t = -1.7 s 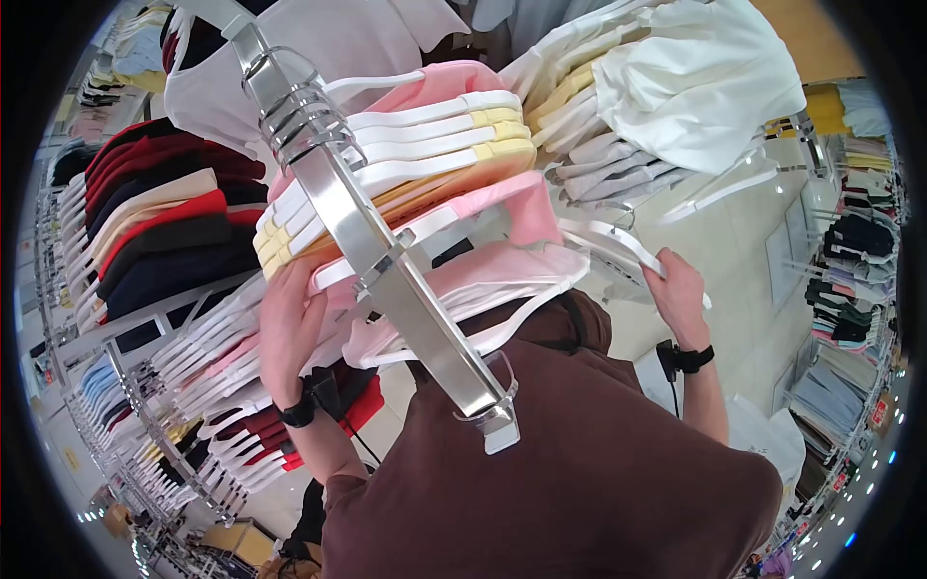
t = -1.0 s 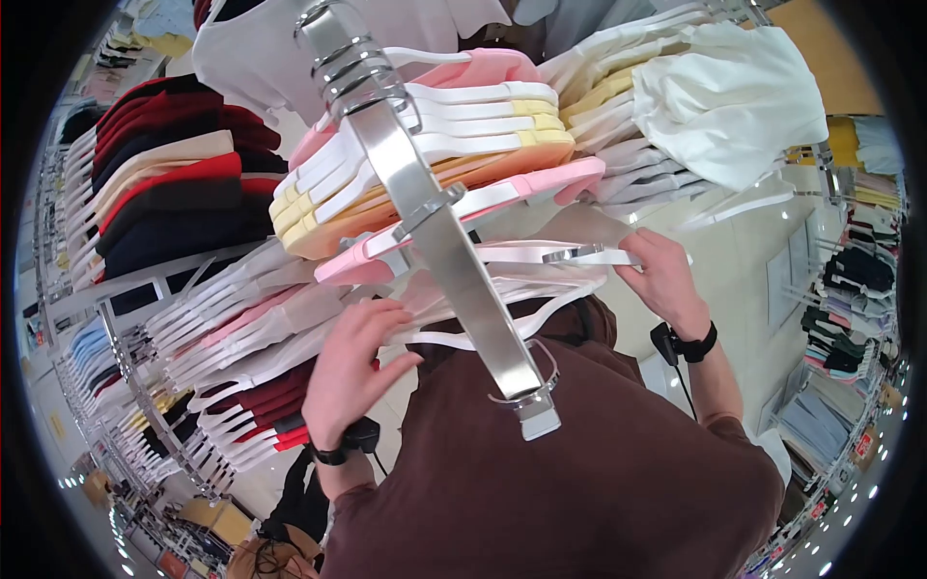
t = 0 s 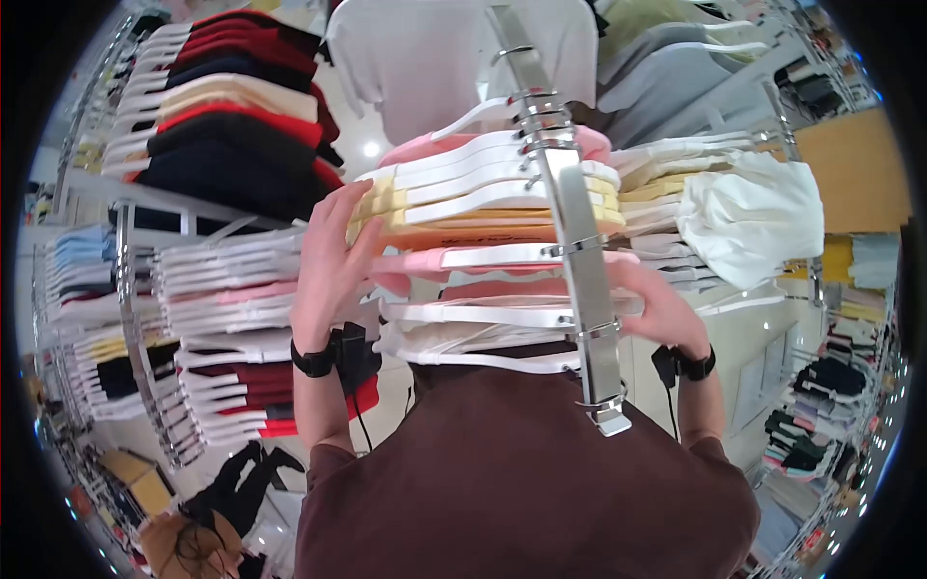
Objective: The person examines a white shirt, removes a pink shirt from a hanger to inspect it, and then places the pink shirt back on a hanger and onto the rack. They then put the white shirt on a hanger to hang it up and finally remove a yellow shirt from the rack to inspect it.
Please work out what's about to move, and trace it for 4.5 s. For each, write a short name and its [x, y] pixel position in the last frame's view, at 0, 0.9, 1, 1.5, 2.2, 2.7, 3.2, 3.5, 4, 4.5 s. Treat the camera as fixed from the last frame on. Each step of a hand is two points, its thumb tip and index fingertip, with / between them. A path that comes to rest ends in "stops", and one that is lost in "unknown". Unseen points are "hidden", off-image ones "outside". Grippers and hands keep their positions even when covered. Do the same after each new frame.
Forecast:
white shirt on hanger: [514, 314] [510, 313] [510, 313] [510, 313] [534, 306] [546, 284] [545, 222] [501, 240] stops
cream white shirt on hanger: [478, 148] [497, 152] [496, 146] [558, 164] [587, 210] [611, 327] [615, 352] [615, 355] [605, 354] [581, 343]
pink shirt on hanger: [492, 259] [492, 259] [492, 259] [492, 259] [492, 259] [521, 253] [537, 192] [498, 219] stops
white shirt on hanger: [492, 350] [492, 350] [492, 350] [492, 350] [492, 350] [492, 350] [492, 350] [492, 350] [484, 301] [491, 266]
bunch of yellow shirts on hangers: [485, 195] [492, 204] [487, 202] [495, 203] [495, 203] [495, 203] [513, 161] [484, 190] stops
left hand: [378, 225]/[372, 191] [415, 181]/[418, 155] [416, 185]/[417, 151] [445, 295]/[448, 263] [470, 324]/[463, 308] [458, 299]/[463, 276] [459, 252]/[460, 222] [494, 347]/[504, 310] [482, 306]/[492, 280] [484, 278]/[482, 252]
right hand: [608, 301]/[607, 279] [556, 165]/[551, 141] [565, 157]/[566, 147] [614, 202]/[610, 189] [632, 277]/[627, 276] [642, 353]/[642, 357] [648, 368]/[654, 374] [650, 373]/[655, 376] [644, 365]/[655, 373] [630, 350]/[648, 357]

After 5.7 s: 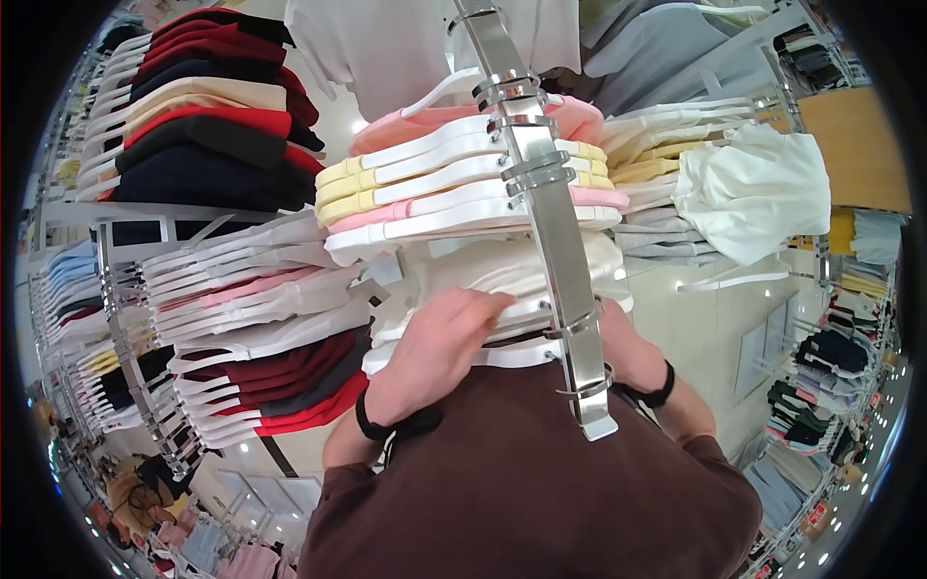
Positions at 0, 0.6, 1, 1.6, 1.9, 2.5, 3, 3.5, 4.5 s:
white shirt on hanger: [478, 226] [481, 237] [496, 287] [507, 286] [511, 294] [544, 286] stops
pink shirt on hanger: [475, 201] [475, 201] [477, 206] [480, 206] [518, 211] [576, 252] [619, 292] [573, 191] [459, 115]
white shirt on hanger: [507, 304] [501, 309] [501, 309] [514, 320] [515, 323] [548, 311] stops
bunch of yellow shirts on hangers: [463, 168] [463, 168] [463, 168] [463, 168] [463, 168] [501, 166] [510, 198] [470, 233] [463, 185]
left hand: [485, 322]/[505, 297] [438, 260]/[437, 228] [459, 301]/[469, 280] [502, 329]/[518, 295] [498, 328]/[514, 299] [444, 196]/[448, 124] [480, 227]/[480, 159] [466, 252]/[461, 180] [472, 212]/[459, 141]
right hand: [558, 347]/[560, 328] [573, 244]/[570, 225] [577, 220]/[573, 203] [566, 217]/[565, 192] [620, 227]/[624, 210] [632, 297]/[639, 292] [648, 315]/[649, 309] [629, 231]/[629, 219] [507, 120]/[496, 101]

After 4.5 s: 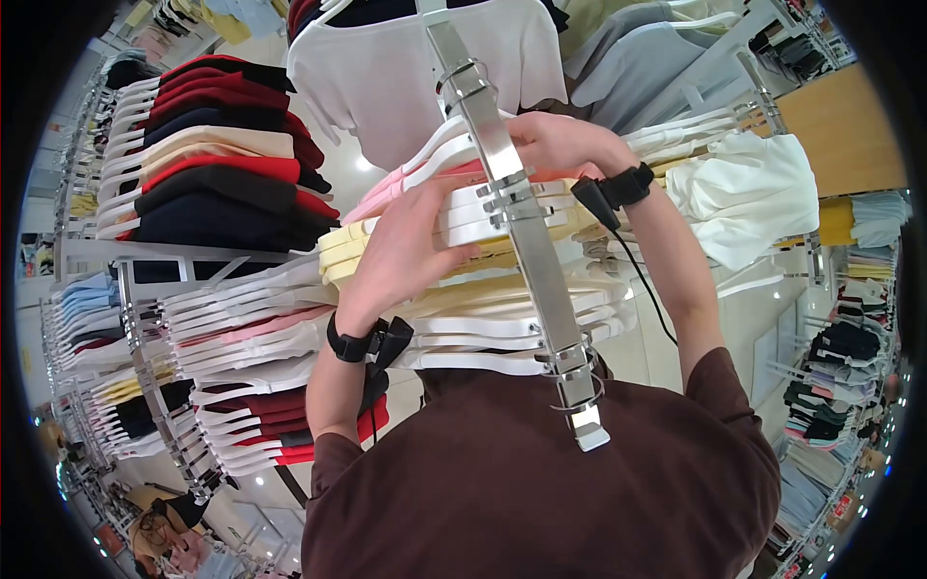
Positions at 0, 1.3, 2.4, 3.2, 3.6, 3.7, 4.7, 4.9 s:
pink shirt on hanger: [456, 156] [487, 177] stops
bunch of yellow shirts on hangers: [463, 224] [483, 259] [509, 241] stops
loose white shirt: [744, 197] [744, 197] [744, 197] [756, 193] [761, 192] [763, 197] [810, 103] [757, 45]
left hand: [471, 252]/[455, 187] [477, 300]/[472, 255] [485, 325]/[458, 279] [722, 249]/[728, 232] [718, 221]/[713, 195] [722, 242]/[715, 197] [780, 56]/[758, 17] [679, 0]/outside
right hand: [497, 164]/[488, 145] [558, 287]/[556, 245] [620, 322]/[624, 294] [728, 390]/[728, 377] [756, 337]/[755, 324] [789, 294]/[789, 279] [832, 112]/[830, 96] [792, 64]/[792, 50]

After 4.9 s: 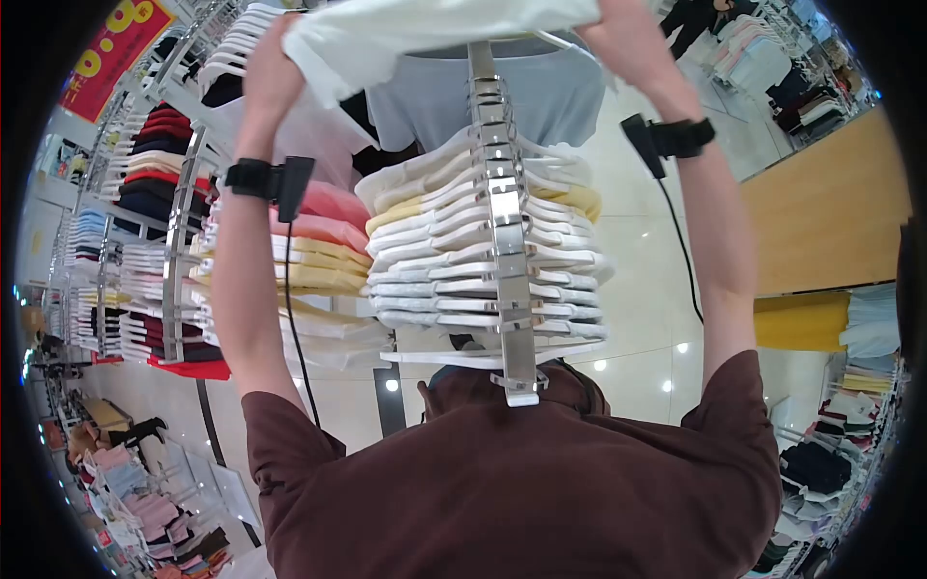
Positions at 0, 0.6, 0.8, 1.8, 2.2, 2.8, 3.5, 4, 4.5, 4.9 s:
loose white shirt: [427, 22] [460, 70] [434, 106] stops
white plastic hanger: [504, 313] [504, 313] [504, 313] [502, 330] [508, 334] stops
left hand: [309, 41]/[305, 20] [404, 137]/[405, 114] [409, 202]/[409, 172] [420, 339]/[396, 310] [390, 321]/[378, 300] [393, 284]/[383, 256] [388, 229]/[387, 223] [403, 176]/[396, 156] [387, 234]/[378, 219] [417, 338]/[415, 318]
right hand: [573, 19]/outside [519, 115]/[519, 87] [568, 179]/[575, 142] [592, 300]/[611, 278] [597, 310]/[606, 295] [588, 283]/[594, 251] [587, 267]/[586, 242] [565, 195]/[571, 169] [589, 236]/[598, 219] [576, 330]/[584, 316]

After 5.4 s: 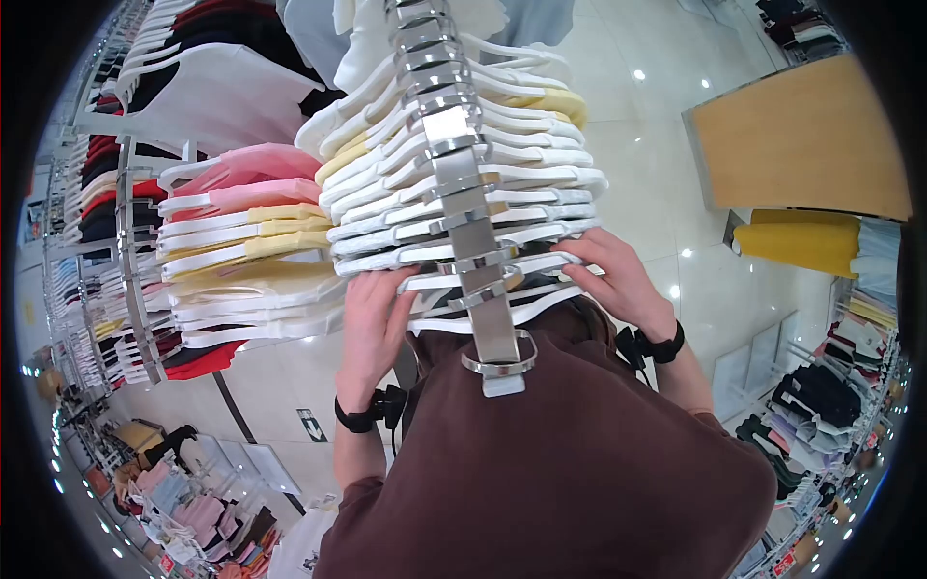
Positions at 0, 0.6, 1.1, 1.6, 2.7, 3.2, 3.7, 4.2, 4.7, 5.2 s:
light grey polo shirt: [471, 285] [507, 292] [514, 292] [510, 284] [501, 277] [466, 292] [451, 320] [442, 366] [421, 357] [484, 374]
white plastic hanger: [471, 278] [493, 286] [505, 285] [535, 275] [577, 256] [592, 244] [593, 265] stops
left hand: [412, 296]/[413, 274] [420, 305]/[410, 293] [423, 308]/[411, 283] [378, 319]/[374, 292] [380, 294]/[383, 290] [354, 297]/[362, 286] [392, 333]/[390, 329] [344, 385]/[369, 375] [384, 398]/[388, 375] [479, 485]/[499, 445]
right hand: [568, 271]/[558, 250] [574, 279]/[564, 263] [562, 280]/[562, 263] [592, 264]/[582, 253] [583, 231]/[561, 234] [501, 257]/[489, 255] [501, 297]/[510, 299] [505, 336]/[497, 340] [457, 388]/[453, 358] [489, 420]/[494, 369]

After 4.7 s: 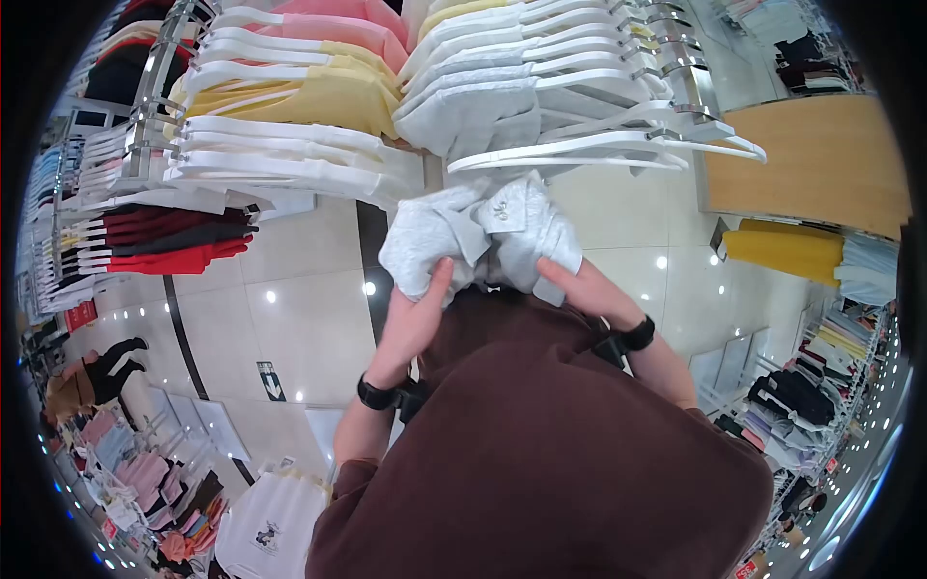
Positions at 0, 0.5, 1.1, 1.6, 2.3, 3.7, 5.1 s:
light grey polo shirt: [481, 239] [567, 248] [860, 130] [811, 47] outside outside outside
white plastic hanger: [568, 153] [568, 153] [568, 153] [577, 155] [593, 157] [598, 147] [598, 147]
bunch of grey shirts on hangers: [507, 90] [507, 90] [507, 90] [507, 90] [507, 90] [559, 124] [602, 129]
left hand: [449, 265]/[451, 243] [600, 357]/[630, 293] [549, 165]/[553, 122] unknown
right hand: [540, 261]/[523, 240] [581, 296]/[585, 241] unknown

